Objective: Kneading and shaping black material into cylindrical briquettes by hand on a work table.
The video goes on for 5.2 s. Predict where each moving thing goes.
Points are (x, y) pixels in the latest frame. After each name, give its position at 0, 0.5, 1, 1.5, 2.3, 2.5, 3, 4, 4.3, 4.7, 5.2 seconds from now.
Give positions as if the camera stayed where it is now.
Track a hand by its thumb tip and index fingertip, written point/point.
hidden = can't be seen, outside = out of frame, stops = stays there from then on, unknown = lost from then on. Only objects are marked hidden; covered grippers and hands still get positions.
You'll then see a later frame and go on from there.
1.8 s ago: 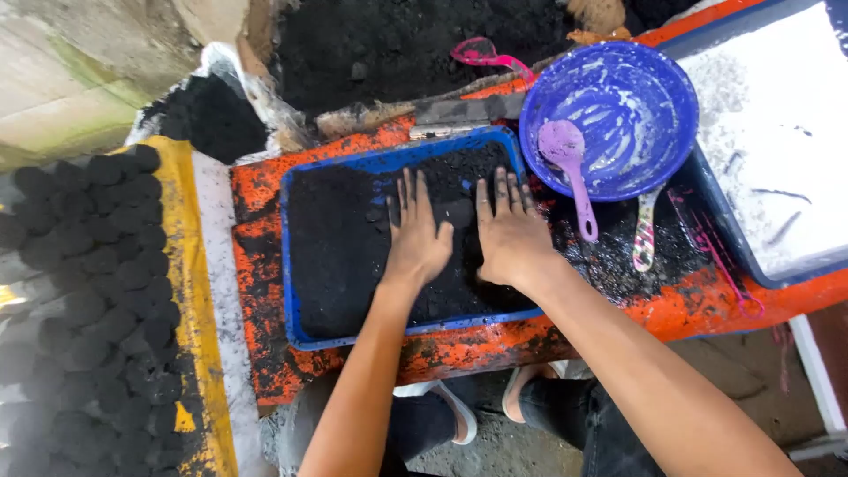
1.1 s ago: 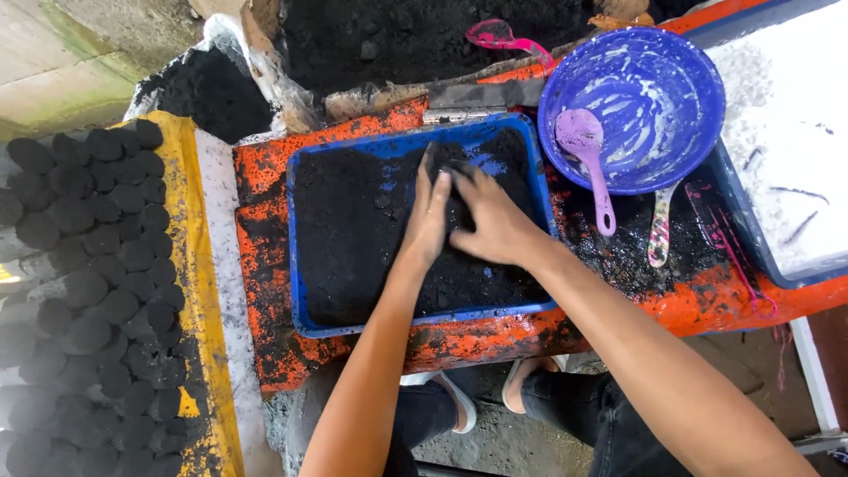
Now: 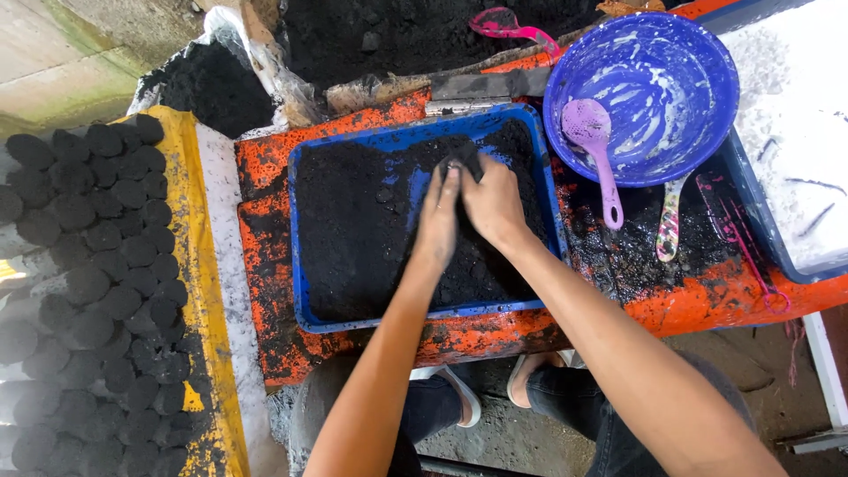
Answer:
damp black charcoal mixture: (464, 172) (481, 195) (436, 222) (434, 215) (498, 168) (487, 176) (480, 174) (480, 187) (484, 175) (496, 175) (501, 178)
left hand: (458, 167)/(446, 164) (485, 190)/(482, 173) (449, 230)/(427, 189) (448, 222)/(432, 187) (547, 254)/(524, 201) (521, 237)/(512, 219) (503, 200)/(485, 186) (489, 212)/(481, 211) (505, 206)/(490, 197) (447, 218)/(415, 185) (517, 211)/(500, 202)
right hand: (436, 189)/(449, 189) (475, 210)/(489, 183) (425, 281)/(429, 208) (439, 204)/(448, 213) (478, 175)/(481, 153) (468, 188)/(473, 165) (461, 174)/(473, 173) (472, 189)/(478, 176) (473, 176)/(480, 163) (485, 176)/(492, 170) (504, 166)/(514, 175)

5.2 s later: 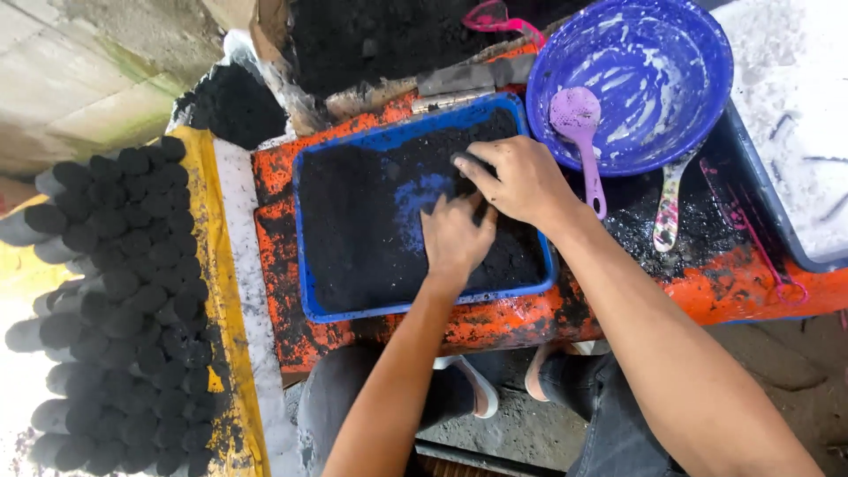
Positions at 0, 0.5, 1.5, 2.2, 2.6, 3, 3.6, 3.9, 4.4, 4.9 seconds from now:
damp black charcoal mixture: (474, 175) (468, 162) (445, 170) (471, 166) (461, 210) (457, 206) (432, 172) (424, 174) (414, 175) (429, 190)
left hand: (496, 207)/(483, 198) (484, 188)/(476, 188) (462, 189)/(455, 182) (449, 200)/(440, 190) (448, 228)/(409, 177) (432, 187)/(406, 156) (438, 189)/(425, 169) (416, 185)/(410, 157) (421, 165)/(409, 138) (419, 171)/(422, 196)
right hand: (466, 165)/(479, 173) (445, 158)/(470, 166) (430, 162)/(443, 166) (452, 168)/(465, 117) (468, 301)/(472, 192) (434, 287)/(480, 182) (433, 189)/(436, 163) (429, 182)/(440, 177) (421, 146)/(423, 162) (422, 161)/(436, 160)

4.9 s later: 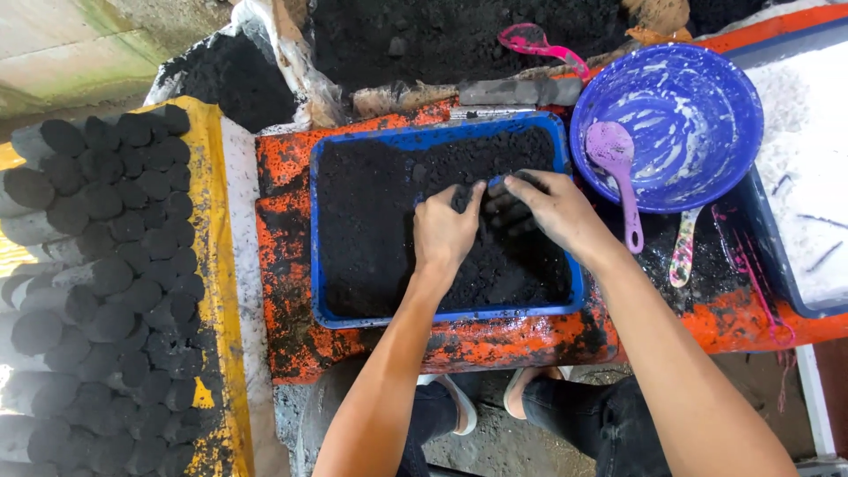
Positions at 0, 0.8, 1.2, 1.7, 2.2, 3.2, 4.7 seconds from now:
damp black charcoal mixture: (485, 207) (492, 187) (471, 188) (471, 191) (474, 182) (523, 190) (474, 194)
left hand: (476, 186)/(470, 211) (500, 188)/(491, 183) (483, 167)/(466, 175) (453, 155)/(446, 165) (461, 160)/(442, 162) (550, 288)/(532, 216) (468, 194)/(441, 158)
right hand: (494, 178)/(496, 177) (491, 192)/(496, 163) (482, 186)/(493, 201) (483, 206)/(478, 182) (465, 194)/(471, 183) (521, 186)/(528, 152) (454, 242)/(492, 158)

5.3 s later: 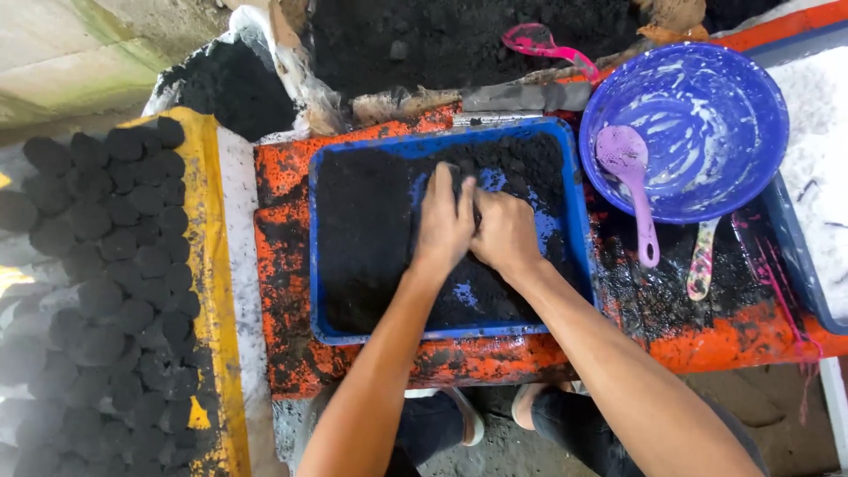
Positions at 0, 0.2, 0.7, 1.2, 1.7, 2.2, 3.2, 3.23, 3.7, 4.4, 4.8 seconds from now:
damp black charcoal mixture: (466, 192) (472, 212) (494, 223) (492, 242) (490, 239) (482, 196) (464, 212) (464, 212) (481, 225) (470, 239) (489, 237)
left hand: (471, 182)/(460, 170) (460, 172)/(448, 166) (480, 205)/(468, 205) (468, 197)/(471, 242) (491, 222)/(433, 178) (476, 185)/(433, 153) (463, 174)/(459, 175) (462, 174)/(460, 177) (470, 213)/(443, 191) (475, 225)/(425, 204) (492, 224)/(471, 219)
right hand: (456, 218)/(476, 222) (469, 230)/(484, 237) (518, 244)/(522, 206) (485, 272)/(491, 218) (462, 299)/(507, 187) (461, 241)/(495, 140) (457, 227)/(469, 236) (458, 230)/(469, 238) (503, 255)/(498, 221) (489, 278)/(470, 241) (513, 268)/(502, 243)

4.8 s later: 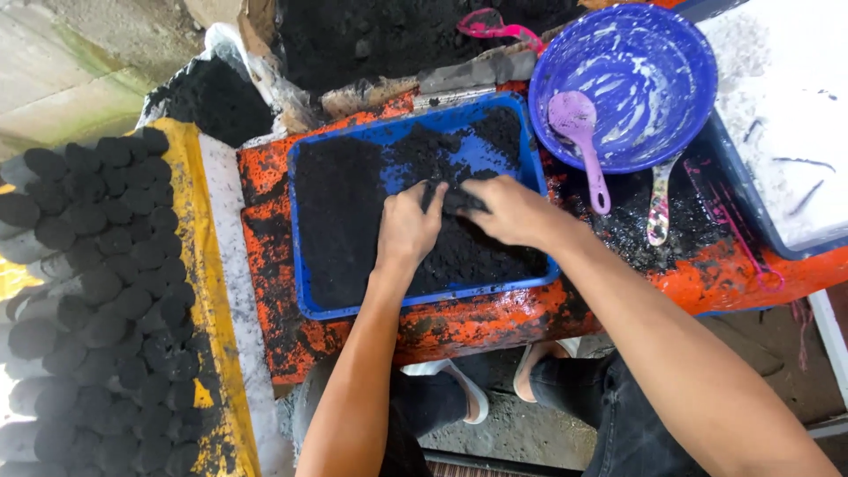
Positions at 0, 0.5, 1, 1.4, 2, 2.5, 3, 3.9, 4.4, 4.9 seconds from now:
damp black charcoal mixture: (448, 200) (449, 201) (452, 200) (448, 207) (425, 185) (426, 164) (436, 234) (451, 212) (460, 203) (467, 163)
left hand: (446, 186)/(432, 187) (445, 202)/(406, 174) (436, 192)/(426, 197) (453, 184)/(416, 151) (413, 130)/(400, 126) (405, 139)/(382, 142) (419, 253)/(390, 232) (449, 236)/(427, 208) (492, 254)/(452, 193) (454, 156)/(456, 134)
right hand: (472, 225)/(463, 206) (482, 222)/(461, 181) (461, 202)/(484, 208) (462, 285)/(453, 164) (404, 191)/(417, 180) (434, 174)/(436, 169) (457, 231)/(458, 219) (437, 188)/(460, 210) (452, 186)/(482, 222) (466, 176)/(475, 154)

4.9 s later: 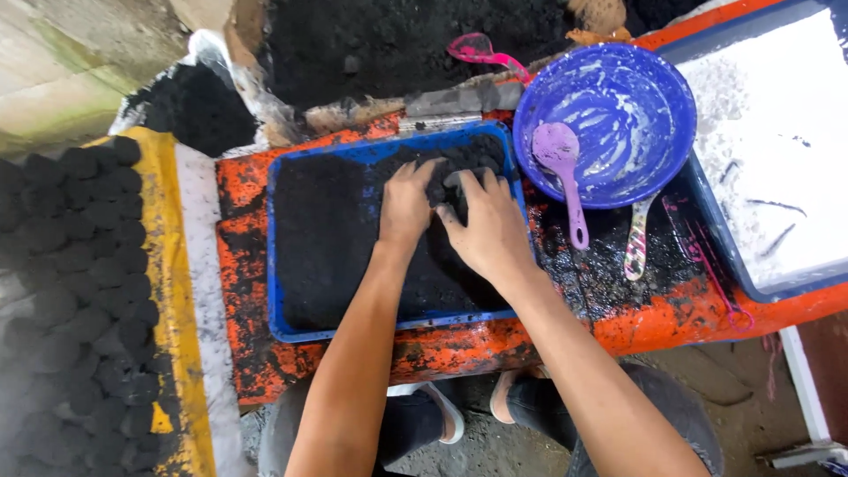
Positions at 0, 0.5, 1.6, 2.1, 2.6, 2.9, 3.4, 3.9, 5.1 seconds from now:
damp black charcoal mixture: (447, 192) (456, 216) (468, 190) (468, 193) (455, 199) (450, 216) (450, 196) (452, 190) (458, 183)
left hand: (435, 183)/(438, 161) (451, 288)/(448, 244) (472, 199)/(462, 173) (492, 275)/(445, 182) (451, 216)/(435, 210) (419, 270)/(410, 239) (501, 289)/(464, 194) (462, 196)/(458, 187) (461, 207)/(411, 164)
right hand: (444, 208)/(454, 186) (453, 211)/(464, 192) (460, 196)/(472, 176) (476, 183)/(485, 161) (470, 188)/(473, 173) (465, 201)/(453, 197) (457, 190)/(451, 176) (445, 192)/(444, 171) (461, 178)/(460, 160)

